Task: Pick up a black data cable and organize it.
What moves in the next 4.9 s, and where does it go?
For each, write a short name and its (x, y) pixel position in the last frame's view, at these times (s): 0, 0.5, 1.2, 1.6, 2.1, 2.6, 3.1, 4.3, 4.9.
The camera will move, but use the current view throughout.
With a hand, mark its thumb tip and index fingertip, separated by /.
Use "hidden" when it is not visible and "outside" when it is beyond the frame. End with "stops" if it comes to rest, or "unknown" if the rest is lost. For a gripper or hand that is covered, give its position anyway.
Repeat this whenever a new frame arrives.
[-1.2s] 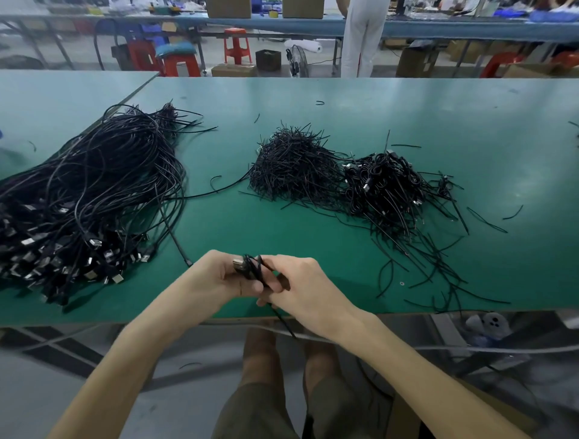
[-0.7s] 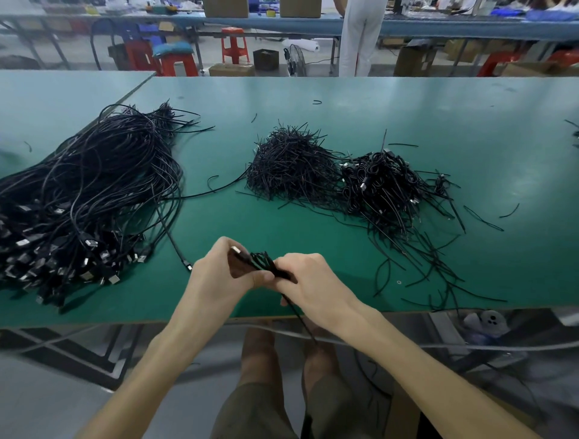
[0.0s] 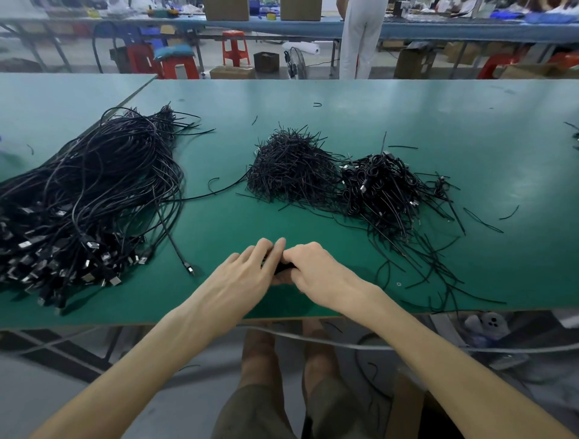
black data cable: (283, 267) (279, 262) (254, 239) (262, 237) (290, 241) (283, 266) (293, 257) (286, 277) (300, 261)
black twist tie: hidden hidden hidden (313, 236) hidden hidden hidden (293, 269) hidden
left hand: (251, 277)/(278, 232) (274, 267)/(261, 277) (249, 238)/(244, 268) (257, 234)/(251, 265) (280, 237)/(275, 263) (284, 258)/(264, 281) (281, 248)/(270, 282) (280, 271)/(297, 252) (298, 259)/(313, 251)
right hand: (300, 265)/(284, 271) (282, 263)/(275, 263) (363, 226)/(363, 225) (306, 236)/(306, 235) (285, 251)/(300, 251) (275, 278)/(271, 270) (291, 272)/(282, 270) (292, 275)/(301, 283) (290, 276)/(299, 278)

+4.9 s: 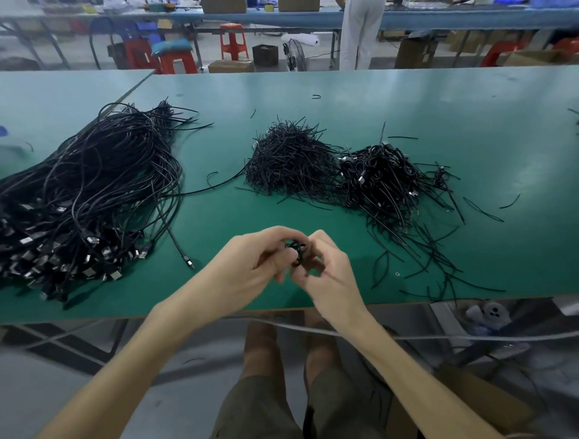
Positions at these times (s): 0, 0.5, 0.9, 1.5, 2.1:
black data cable: (296, 252) (275, 264) (274, 264) (288, 244) (315, 234)
left hand: (293, 249)/(309, 241) (280, 239)/(272, 236) (248, 267)/(291, 247) (286, 227)/(277, 231) (312, 237)/(318, 217)
right hand: (286, 266)/(295, 268) (279, 271)/(290, 277) (289, 264)/(298, 267) (294, 247)/(299, 257) (315, 227)/(309, 241)

